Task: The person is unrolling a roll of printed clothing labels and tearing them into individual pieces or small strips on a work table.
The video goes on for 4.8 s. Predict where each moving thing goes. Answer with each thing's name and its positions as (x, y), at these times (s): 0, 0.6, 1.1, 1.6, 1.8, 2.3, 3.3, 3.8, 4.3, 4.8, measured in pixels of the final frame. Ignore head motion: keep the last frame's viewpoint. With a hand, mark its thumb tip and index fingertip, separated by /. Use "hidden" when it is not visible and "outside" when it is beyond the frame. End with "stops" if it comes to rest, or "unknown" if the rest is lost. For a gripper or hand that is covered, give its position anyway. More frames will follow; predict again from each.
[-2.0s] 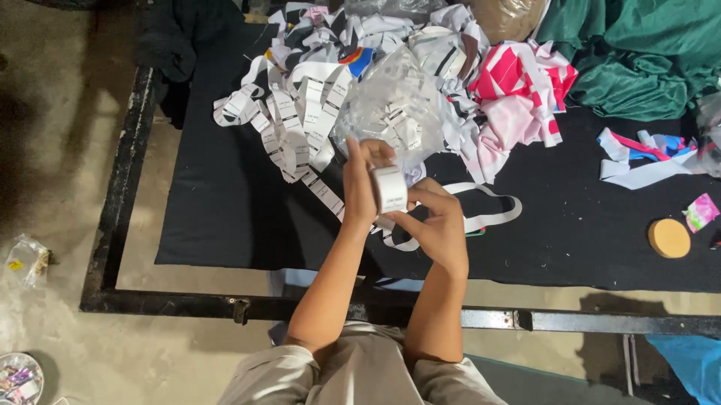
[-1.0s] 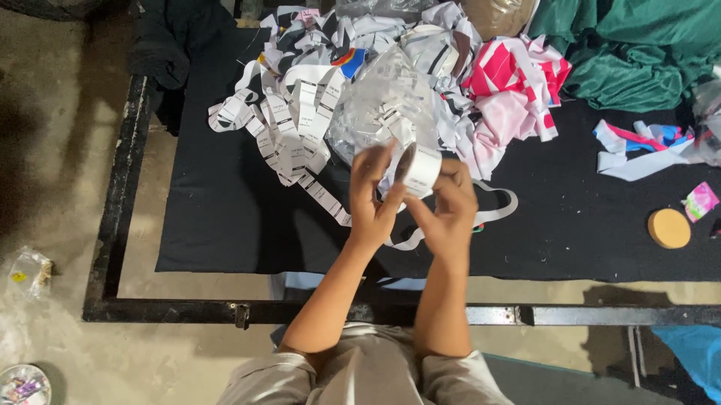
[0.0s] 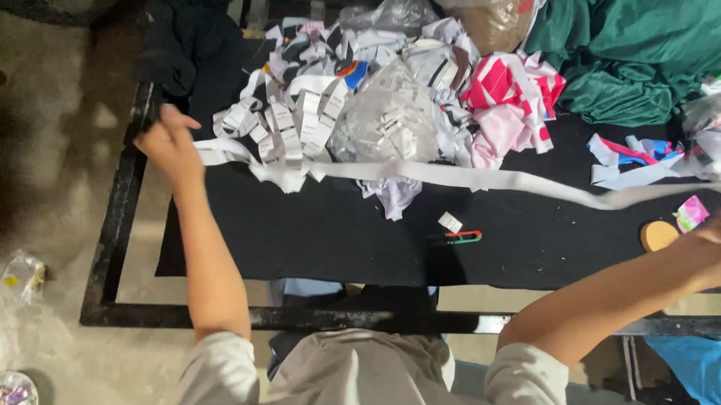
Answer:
roll of white printed labels: hidden (427, 173) (406, 187) (394, 188) (393, 188) (403, 181) (398, 191) stops
left hand: (178, 112)/(203, 130) (411, 198)/(407, 172) (398, 199)/(396, 194) (395, 201)/(385, 194) (399, 205)/(386, 195) (398, 204)/(389, 195) (394, 208)/(381, 212) (397, 209)/(379, 216) (396, 209)/(383, 217) (394, 205)/(387, 206)
right hand: outside (416, 189)/(424, 186) (409, 207)/(411, 197) (394, 206)/(396, 195) (397, 206)/(397, 193) (410, 198)/(409, 185) (402, 209)/(400, 197) (397, 215)/(397, 204) (398, 218)/(398, 210) (403, 210)/(401, 208)

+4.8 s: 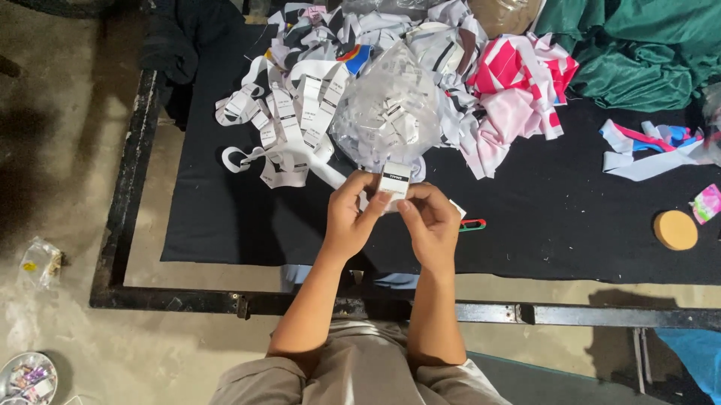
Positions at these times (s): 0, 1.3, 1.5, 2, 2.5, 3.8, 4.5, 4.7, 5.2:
roll of white printed labels: (393, 181) (414, 171) (401, 168) (397, 170) (395, 173) (401, 174) (383, 173) (386, 176) (391, 174)
left hand: (392, 191)/(386, 193) (399, 186)/(410, 168) (393, 181)/(401, 168) (387, 175)/(384, 200) (390, 181)/(385, 200) (387, 192)/(388, 195) (393, 190)/(385, 186) stops
right hand: (403, 197)/(401, 196) (407, 184)/(415, 184) (399, 185)/(402, 176) (398, 190)/(398, 176) (395, 191)/(392, 176) (397, 196)/(405, 184) (390, 199)/(393, 182) (387, 197)/(394, 185) (389, 199)/(393, 192)

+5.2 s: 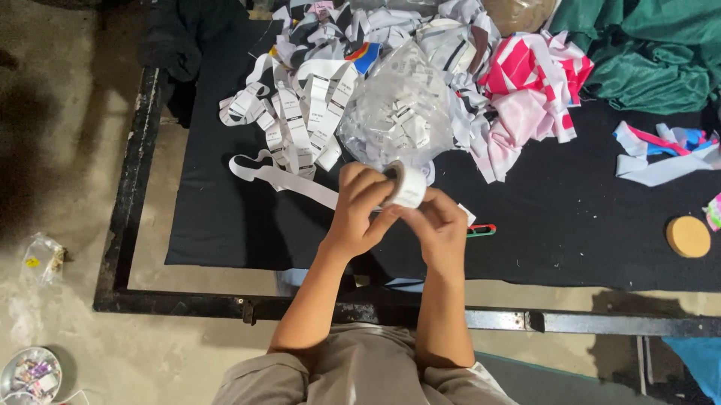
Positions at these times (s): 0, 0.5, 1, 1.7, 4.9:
roll of white printed labels: (406, 185) (436, 179) (303, 201) (254, 153) (345, 217)
tangled strip of white printed labels: (296, 117) (296, 117) (300, 118) (318, 132) (397, 76)
left hand: (405, 204)/(396, 199) (428, 201)/(417, 195) (269, 192)/(305, 181) (228, 155)/(248, 160) (331, 190)/(337, 212)
right hand: (402, 210)/(406, 202) (437, 183)/(388, 183) (581, 164)/(560, 139) (464, 213)/(471, 198) (390, 66)/(390, 47)

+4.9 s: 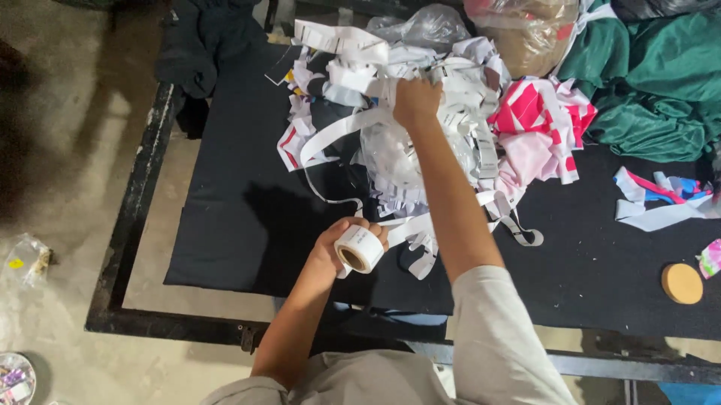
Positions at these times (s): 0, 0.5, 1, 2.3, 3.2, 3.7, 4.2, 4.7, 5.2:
roll of white printed labels: (358, 249) (363, 246) (362, 244) (385, 225) (423, 195) (419, 205) (433, 204) (424, 214) (426, 223)
tangled strip of white printed labels: (411, 107) hidden hidden (429, 130) (435, 141) stops
left hand: (347, 222)/(350, 242) (355, 219)/(361, 237) (354, 217)/(359, 234) (367, 216)/(378, 217) (424, 212)/(420, 196) (409, 207)/(407, 220) (427, 222)/(424, 220) (426, 239)/(418, 238) (422, 241)/(412, 252)

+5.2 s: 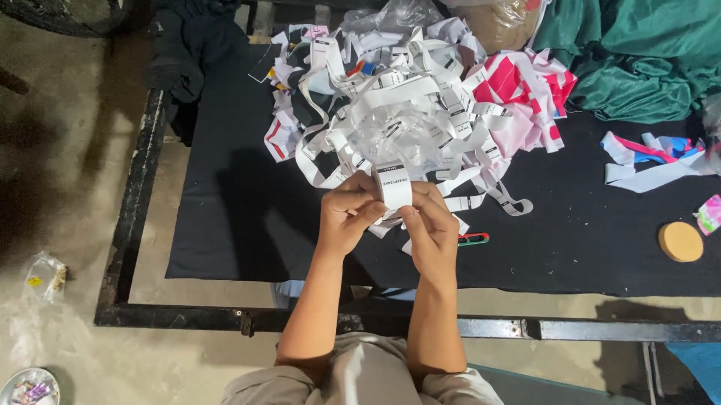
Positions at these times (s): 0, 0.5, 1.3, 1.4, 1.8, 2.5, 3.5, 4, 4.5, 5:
roll of white printed labels: (393, 185) (401, 179) (398, 179) (391, 177) (388, 176) (393, 175) (381, 175) (366, 186) stops
left hand: (390, 201)/(383, 215) (401, 202)/(394, 194) (397, 201)/(392, 194) (392, 197)/(386, 194) (388, 187)/(382, 189) (387, 182)/(383, 191) (400, 187)/(384, 187) (395, 172)/(388, 194) (379, 158)/(377, 191) (353, 141)/(376, 181)
right hand: (406, 204)/(395, 189) (415, 194)/(400, 182) (408, 197)/(401, 186) (402, 195)/(394, 183) (395, 193)/(391, 180) (395, 195)/(398, 177) (388, 203)/(397, 177) (380, 220)/(381, 195) (389, 221)/(392, 209) (399, 208)/(383, 213)

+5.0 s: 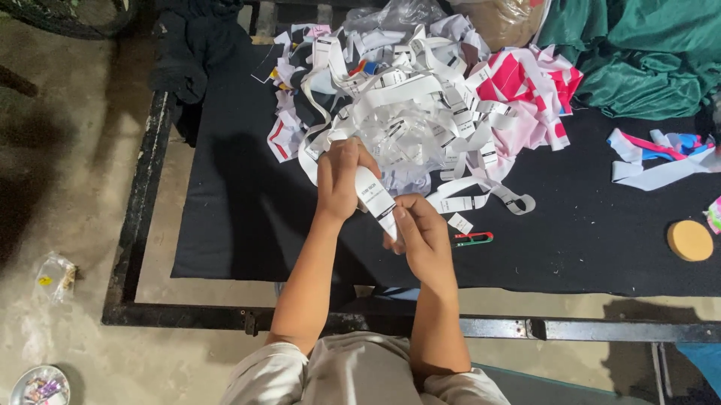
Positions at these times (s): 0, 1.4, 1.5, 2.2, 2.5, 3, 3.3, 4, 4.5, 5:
roll of white printed labels: (364, 183) (364, 183) (368, 183) (363, 191) (361, 188) (358, 189) (363, 186) (350, 184) (357, 180) (334, 174)
left hand: (352, 143)/(376, 182) (331, 147)/(373, 177) (328, 142)/(378, 174) (346, 171)/(365, 181) (331, 160)/(357, 177) (313, 150)/(358, 177) (320, 140)/(364, 171) (326, 160)/(361, 178) (312, 122)/(355, 163) (278, 138)/(333, 163)
right hand: (399, 209)/(383, 214) (382, 215)/(387, 185) (379, 211)/(384, 182) (378, 210)/(381, 182) (382, 207)/(384, 184) (378, 211)/(379, 185) (380, 205)/(381, 176) (383, 211)/(386, 182) (382, 206)/(385, 186) (387, 205)/(388, 213)

